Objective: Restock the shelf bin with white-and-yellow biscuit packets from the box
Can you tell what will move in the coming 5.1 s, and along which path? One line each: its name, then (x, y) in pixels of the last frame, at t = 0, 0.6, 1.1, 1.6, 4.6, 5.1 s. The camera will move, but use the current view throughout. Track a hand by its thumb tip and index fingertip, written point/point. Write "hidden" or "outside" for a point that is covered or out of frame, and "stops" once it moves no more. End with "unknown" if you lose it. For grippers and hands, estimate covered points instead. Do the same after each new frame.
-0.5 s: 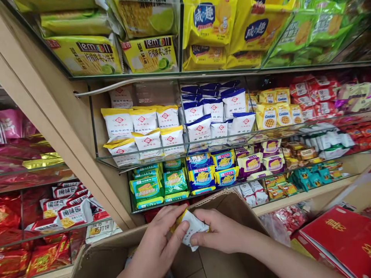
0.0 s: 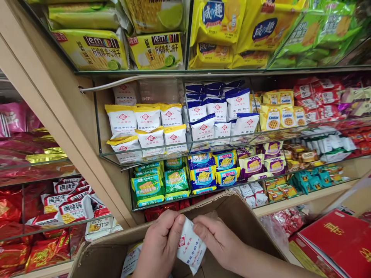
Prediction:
white-and-yellow biscuit packet: (190, 245) (187, 238) (188, 235) (186, 228) (117, 102) (119, 99)
left hand: (184, 218)/(184, 233) (185, 219)/(174, 230) (179, 217)/(179, 215) (183, 220)/(184, 207) unknown
right hand: (193, 226)/(194, 243) (189, 238)/(187, 236) (190, 234)/(187, 232) (191, 233)/(186, 228) (120, 102)/(130, 110) outside

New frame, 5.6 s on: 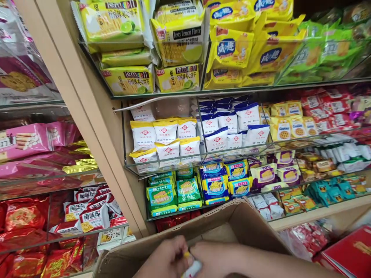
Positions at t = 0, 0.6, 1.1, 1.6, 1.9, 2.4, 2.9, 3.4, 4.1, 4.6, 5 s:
white-and-yellow biscuit packet: (192, 267) (190, 256) (182, 246) (171, 202) (160, 133) (142, 115) (138, 117) (139, 118) (141, 113) stops
left hand: (193, 252)/(188, 257) (179, 224)/(179, 236) (176, 230)/(174, 242) unknown

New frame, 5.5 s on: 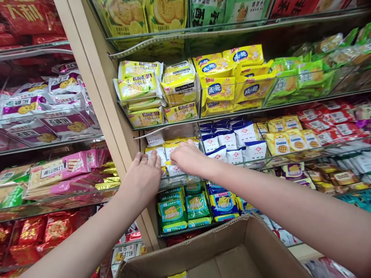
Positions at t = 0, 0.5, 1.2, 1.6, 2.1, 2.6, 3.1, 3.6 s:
white-and-yellow biscuit packet: hidden hidden hidden hidden (187, 260) (201, 241) (203, 249) (202, 246)
left hand: (160, 169)/(159, 156) (171, 245)/(171, 255) (146, 228)/(166, 228) (136, 229)/(157, 216) (139, 209)/(170, 198) (170, 222)/(179, 204) (196, 236)/(192, 239) (192, 231)/(190, 236)
right hand: (172, 160)/(176, 164) (202, 246)/(212, 246) outside unknown

